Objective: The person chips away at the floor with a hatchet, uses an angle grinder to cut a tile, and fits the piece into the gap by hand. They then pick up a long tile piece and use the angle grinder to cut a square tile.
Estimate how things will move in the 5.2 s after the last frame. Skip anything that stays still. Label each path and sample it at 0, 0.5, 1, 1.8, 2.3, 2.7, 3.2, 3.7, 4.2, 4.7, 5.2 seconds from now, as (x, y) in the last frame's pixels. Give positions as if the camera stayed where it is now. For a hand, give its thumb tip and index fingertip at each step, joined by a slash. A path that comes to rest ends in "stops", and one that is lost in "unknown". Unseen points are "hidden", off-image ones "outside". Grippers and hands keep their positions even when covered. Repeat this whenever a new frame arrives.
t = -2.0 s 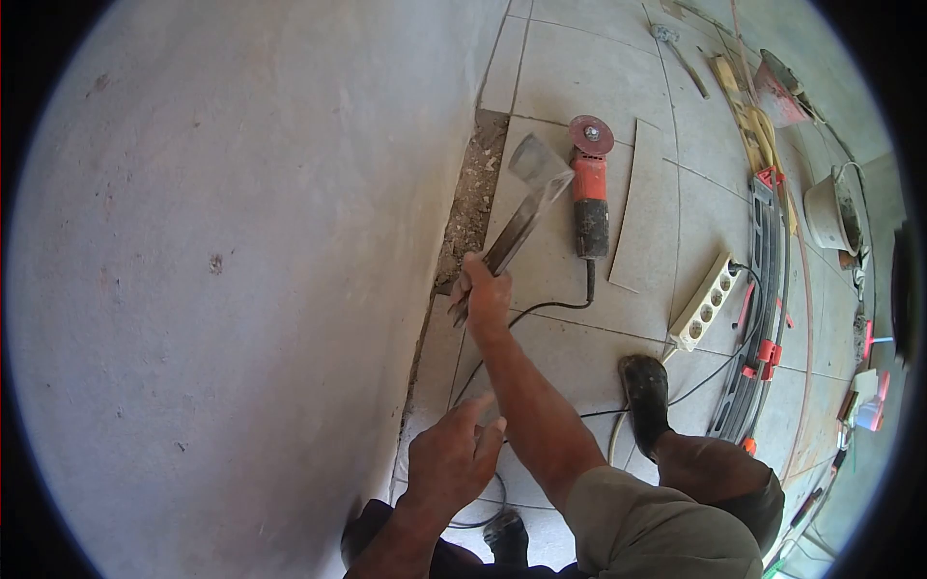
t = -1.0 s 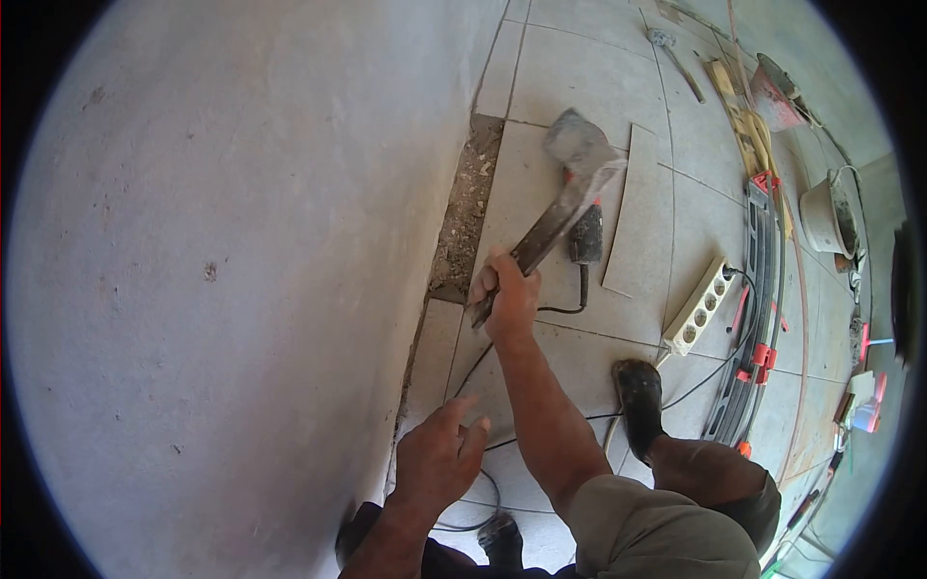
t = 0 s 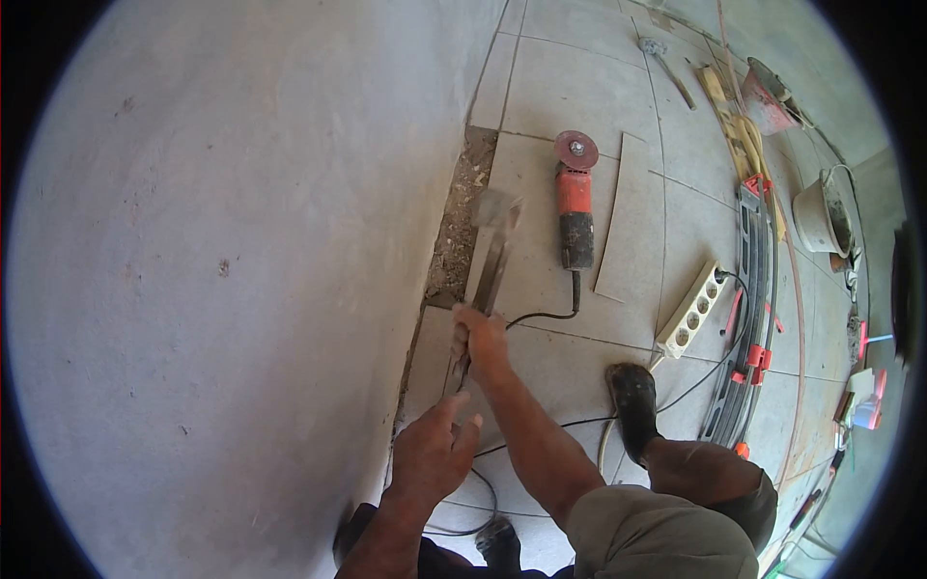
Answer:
hatchet with wooden handle: (494, 263) (476, 284) (486, 294) (559, 425) (581, 406) (600, 383) stops
red and black angle grinder: (575, 200) (575, 200) (575, 200) (575, 200) (575, 200) (576, 192) (558, 230) (543, 274) (547, 276) (544, 264) (487, 276)
left hand: (476, 426)/(462, 404) (482, 416)/(469, 394) (491, 432)/(480, 408) (534, 452)/(509, 459) (555, 375)/(535, 381) (566, 313)/(538, 297) (589, 297)/(570, 299) (591, 322)/(578, 322) (597, 322)/(583, 321) (600, 313)/(581, 305) (525, 291)/(556, 282)
right hand: (458, 309)/(464, 321) (453, 325)/(458, 340) (467, 346)/(471, 359) (608, 411)/(607, 389) (601, 367)/(602, 337) (558, 200)/(585, 196) (574, 234)/(555, 243) (548, 258)/(539, 272) (557, 253)/(536, 278) (559, 234)/(537, 261) (498, 287)/(503, 282)

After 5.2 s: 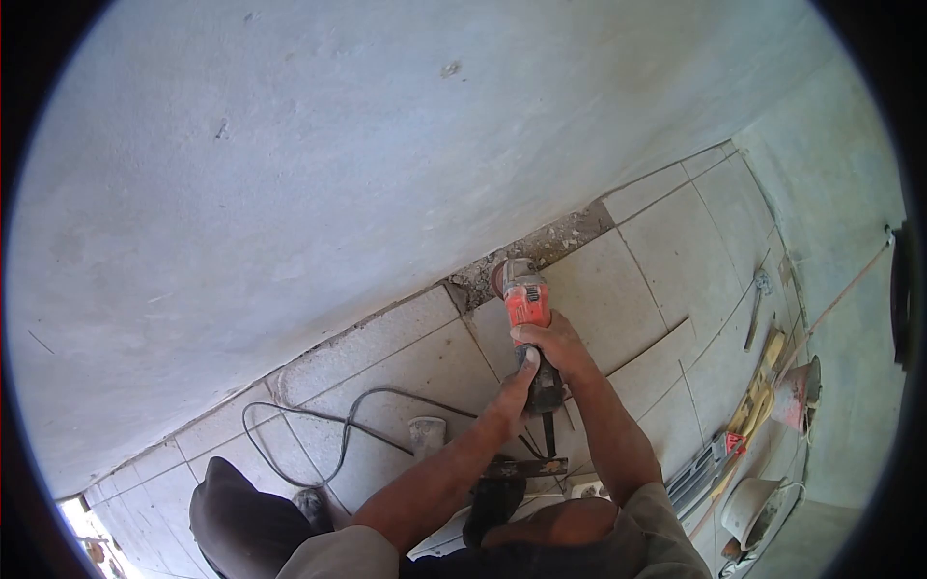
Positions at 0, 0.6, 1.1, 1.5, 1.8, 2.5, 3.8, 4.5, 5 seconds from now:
red and black angle grinder: (529, 316) (518, 303) (510, 304) (509, 301) (509, 300) (507, 300) (597, 344) (588, 353) (541, 366)
left hand: (534, 353)/(557, 369) (519, 329)/(540, 359) (512, 329)/(531, 357) (507, 329)/(525, 359) (505, 330)/(524, 360) (495, 328)/(518, 358) (592, 394)/(546, 392) (554, 417)/(529, 377) (520, 416)/(495, 373)
right hand: (519, 331)/(522, 330) (507, 313)/(510, 316) (498, 312)/(500, 316) (494, 311)/(497, 311) (493, 312)/(495, 312) (491, 306)/(496, 312) (610, 338)/(594, 332) (596, 360)/(576, 347) (538, 388)/(518, 371)

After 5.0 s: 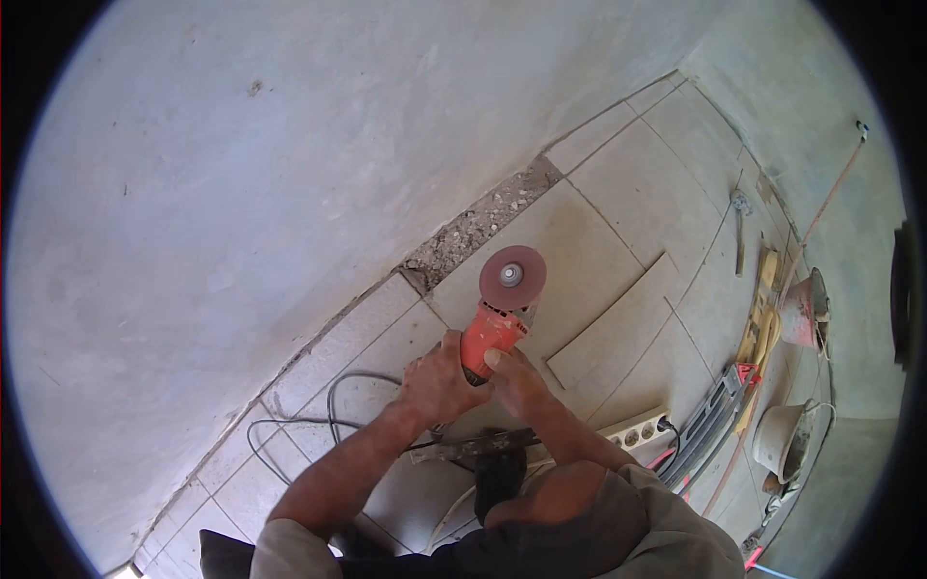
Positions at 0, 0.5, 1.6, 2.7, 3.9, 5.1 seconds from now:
hatchet with wooden handle: (475, 446) (449, 450) (421, 399) (452, 363) (484, 251) (519, 204)
red and black angle grinder: (494, 327) (311, 444) (228, 562) (236, 564) hidden hidden
left hand: (486, 382)/(454, 344) (308, 493)/(284, 452) (241, 557)/(241, 569) (249, 510)/(246, 523) (340, 368)/(335, 323) (433, 344)/(419, 299)
right hand: (494, 349)/(475, 337) (473, 456)/(470, 430) (449, 421)/(462, 389) (446, 382)/(458, 388) (445, 266)/(449, 269) (480, 215)/(483, 217)

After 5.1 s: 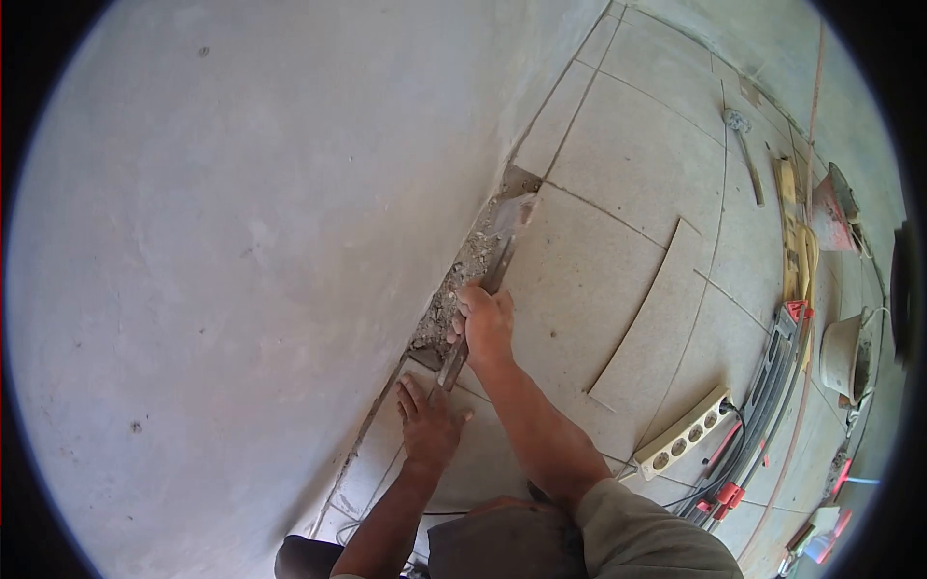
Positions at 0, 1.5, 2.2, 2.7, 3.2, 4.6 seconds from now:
hatchet with wooden handle: (497, 266) (527, 253) (483, 277) (506, 226) (505, 225) (724, 299)
left hand: (468, 415)/(437, 377) (467, 415)/(435, 372) (467, 417)/(436, 373) (470, 414)/(436, 371) (471, 415)/(436, 373) (478, 352)/(432, 332)
right hand: (460, 289)/(464, 289) (482, 273)/(485, 273) (442, 303)/(446, 302) (481, 244)/(485, 245) (477, 239)/(481, 240) (711, 319)/(728, 325)

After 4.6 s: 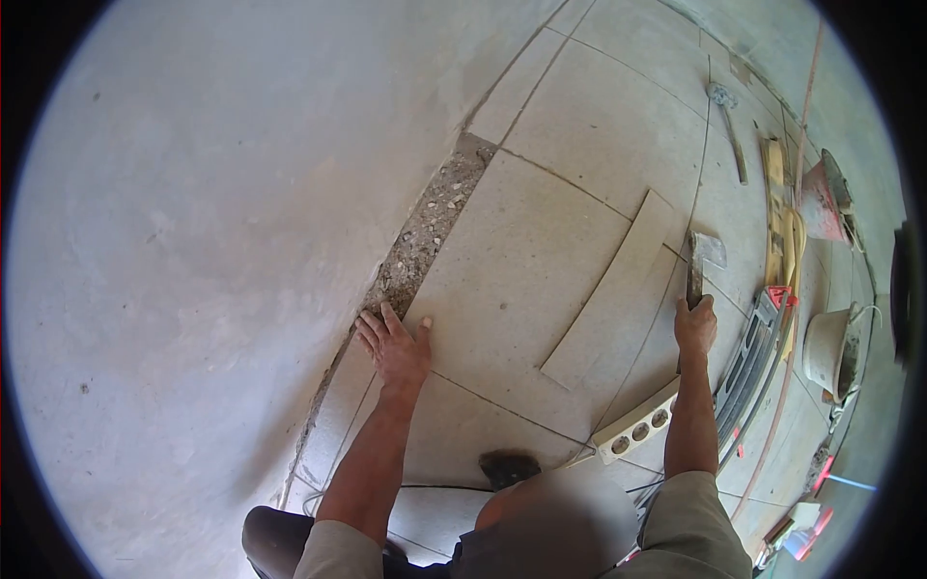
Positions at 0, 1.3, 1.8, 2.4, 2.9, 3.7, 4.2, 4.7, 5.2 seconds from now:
long narrow tile strip: (613, 291) (613, 291) (613, 291) (613, 291) (613, 291) (613, 291) (569, 277) (431, 241) (428, 237)
left hand: (426, 324)/(380, 303) (474, 380)/(468, 343) (356, 350)/(349, 317) (473, 344)/(445, 299) (390, 346)/(370, 316) (558, 403)/(552, 364) (529, 381)/(514, 359) (386, 322)/(387, 321) (365, 320)/(361, 315)
right hand: (681, 298)/(699, 305) (582, 169)/(617, 159) (524, 172)/(534, 160) (468, 243)/(486, 207) (424, 276)/(446, 238) (598, 289)/(650, 280) (558, 274)/(596, 265) (409, 236)/(453, 226) (475, 175)/(500, 156)

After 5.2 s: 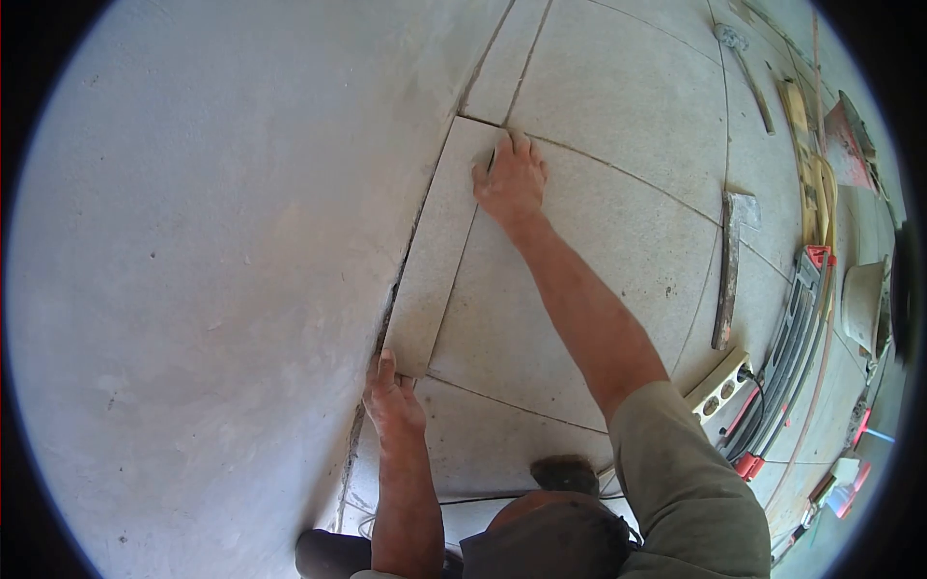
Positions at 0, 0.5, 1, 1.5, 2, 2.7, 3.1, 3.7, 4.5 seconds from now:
left hand: (387, 353)/(382, 344) (399, 368)/(386, 354) (398, 376)/(386, 361) (426, 375)/(404, 355) (421, 373)/(410, 353) (422, 372)/(411, 355) (422, 375)/(390, 356) (420, 374)/(389, 364) (418, 380)/(391, 365)
right hand: (482, 166)/(506, 138) (471, 158)/(495, 126) (471, 156)/(492, 123) (480, 158)/(495, 128) (481, 152)/(506, 125) (492, 153)/(504, 124) (497, 158)/(510, 127) (506, 153)/(511, 124) (489, 145)/(500, 120)

